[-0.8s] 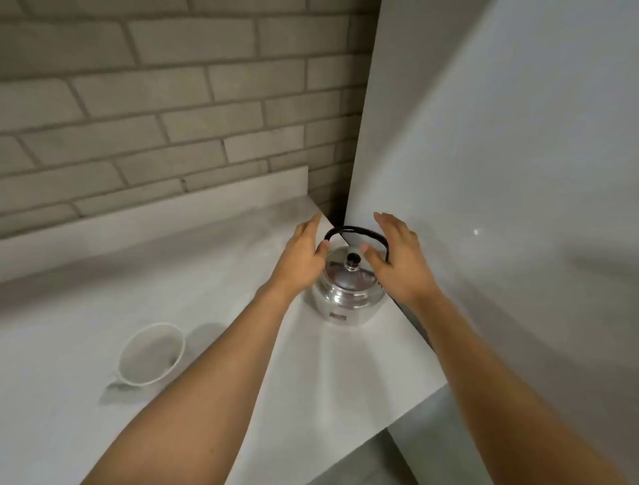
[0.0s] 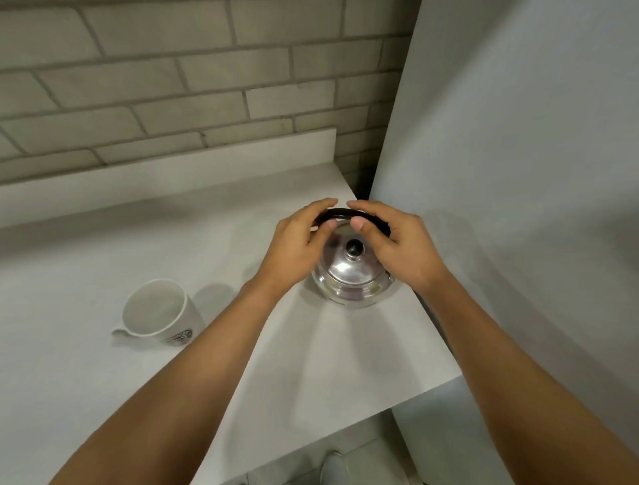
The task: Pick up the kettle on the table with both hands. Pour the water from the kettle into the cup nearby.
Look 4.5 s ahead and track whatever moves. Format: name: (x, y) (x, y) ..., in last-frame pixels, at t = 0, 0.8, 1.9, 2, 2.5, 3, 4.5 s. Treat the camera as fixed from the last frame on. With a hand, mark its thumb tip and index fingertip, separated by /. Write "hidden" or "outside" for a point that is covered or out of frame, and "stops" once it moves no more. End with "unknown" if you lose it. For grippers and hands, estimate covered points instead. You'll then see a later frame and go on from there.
silver kettle with black handle: (353, 262) (246, 369) (216, 342) (216, 340) (223, 334) (216, 330) (211, 325)
left hand: (332, 219)/(334, 199) (254, 425)/(219, 332) (229, 377)/(180, 302) (229, 374)/(180, 301) (237, 370)/(183, 299) (231, 364)/(173, 295) (221, 358)/(170, 291)
right hand: (358, 218)/(350, 205) (219, 296)/(208, 274) (125, 254)/(131, 242) (120, 253)/(129, 240) (114, 248)/(121, 240) (96, 247)/(101, 247) (81, 248)/(89, 247)

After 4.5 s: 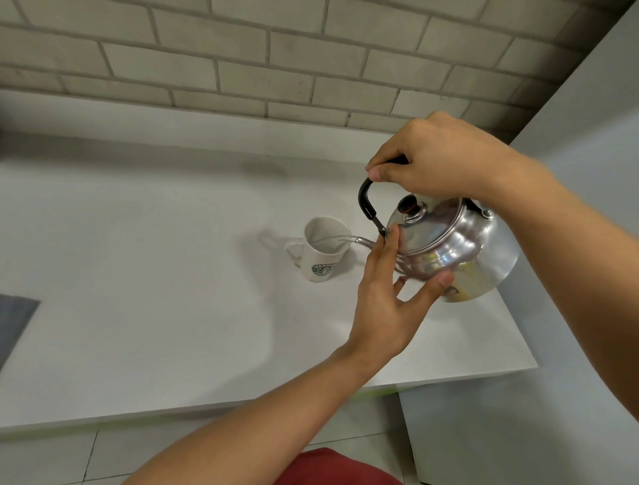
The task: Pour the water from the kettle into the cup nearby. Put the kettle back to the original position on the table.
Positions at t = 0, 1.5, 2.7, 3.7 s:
silver kettle with black handle: (449, 245) (428, 261) (496, 272) (475, 261)
left hand: (444, 272)/(395, 219) (429, 290)/(394, 228) (493, 222)/(511, 215) (469, 219)/(478, 209)
right hand: (372, 167)/(361, 170) (409, 176)/(401, 170) (538, 233)/(536, 221) (514, 221)/(508, 214)

